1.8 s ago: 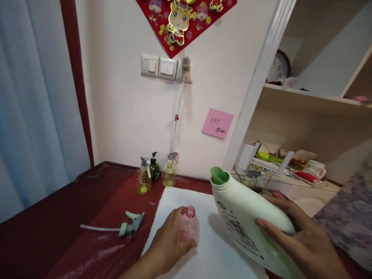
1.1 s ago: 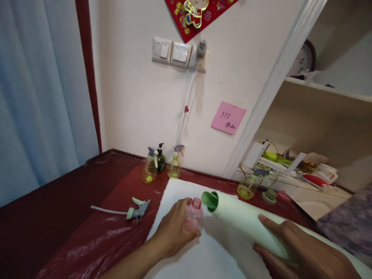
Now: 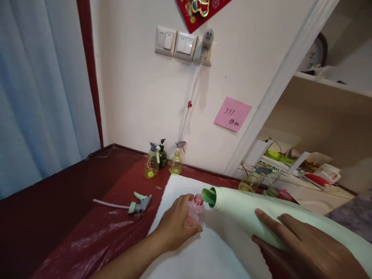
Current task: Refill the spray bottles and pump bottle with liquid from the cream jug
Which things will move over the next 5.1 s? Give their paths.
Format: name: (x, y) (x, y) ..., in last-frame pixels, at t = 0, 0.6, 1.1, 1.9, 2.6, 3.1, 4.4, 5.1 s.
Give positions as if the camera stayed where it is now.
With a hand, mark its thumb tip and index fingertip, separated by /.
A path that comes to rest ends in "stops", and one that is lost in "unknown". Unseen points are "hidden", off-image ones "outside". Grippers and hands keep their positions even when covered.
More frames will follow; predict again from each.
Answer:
cream jug with green spout: (273, 223) (272, 222) (272, 221) (274, 220) (275, 219) (277, 219) stops
right hand: (265, 237)/(258, 214) (266, 238)/(257, 212) (267, 236)/(257, 213) (268, 235)/(258, 212) (277, 238)/(261, 212) (279, 241)/(265, 213) (293, 242)/(270, 213) (299, 243)/(272, 215)

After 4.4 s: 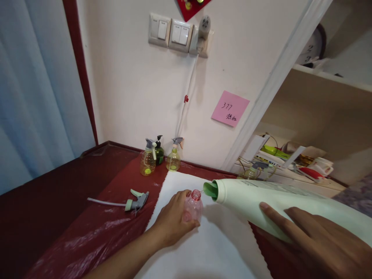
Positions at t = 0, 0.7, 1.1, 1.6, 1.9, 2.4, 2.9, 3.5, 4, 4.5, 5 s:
right hand: (289, 235)/(267, 207) (295, 235)/(269, 209) (268, 232)/(259, 203) (294, 238)/(272, 210) (291, 240)/(268, 209) (295, 237)/(268, 210) (293, 234)/(267, 208) (295, 238)/(267, 210) (297, 231)/(267, 210) (288, 236)/(266, 208) (276, 231)/(261, 206)

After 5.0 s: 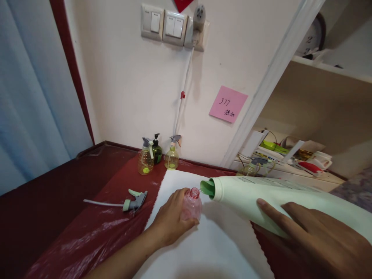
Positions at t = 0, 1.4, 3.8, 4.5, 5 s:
cream jug with green spout: (273, 208) (228, 183) (237, 178) stops
pink translucent spray bottle: (192, 205) (189, 205) (192, 205) (193, 208) (199, 211)
grey and mint trigger spray head with tube: (135, 202) (135, 202) (189, 166) (191, 178) (194, 181)
left hand: (193, 221)/(192, 193) (191, 214)/(186, 188) (197, 174)/(192, 167) (200, 189)/(195, 181) (202, 190)/(199, 184)
right hand: (275, 228)/(260, 203) (246, 181)/(252, 174) (190, 205)/(192, 185) (191, 205)/(192, 186) (206, 197)/(209, 177)

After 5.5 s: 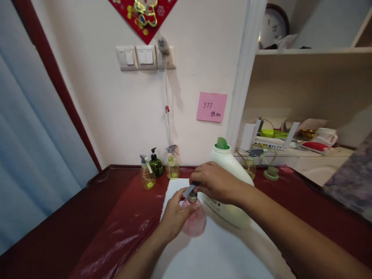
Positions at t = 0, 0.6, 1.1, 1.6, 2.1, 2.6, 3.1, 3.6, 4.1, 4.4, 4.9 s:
left hand: (198, 205)/(196, 191) (200, 205)/(192, 190) (196, 200)/(194, 195) (200, 200)/(193, 194) (201, 201)/(193, 193) (199, 202)/(194, 191) (196, 202)/(194, 192) (193, 199)/(194, 199) (193, 198)/(193, 198) (199, 201)/(193, 188) (199, 201)/(193, 189)

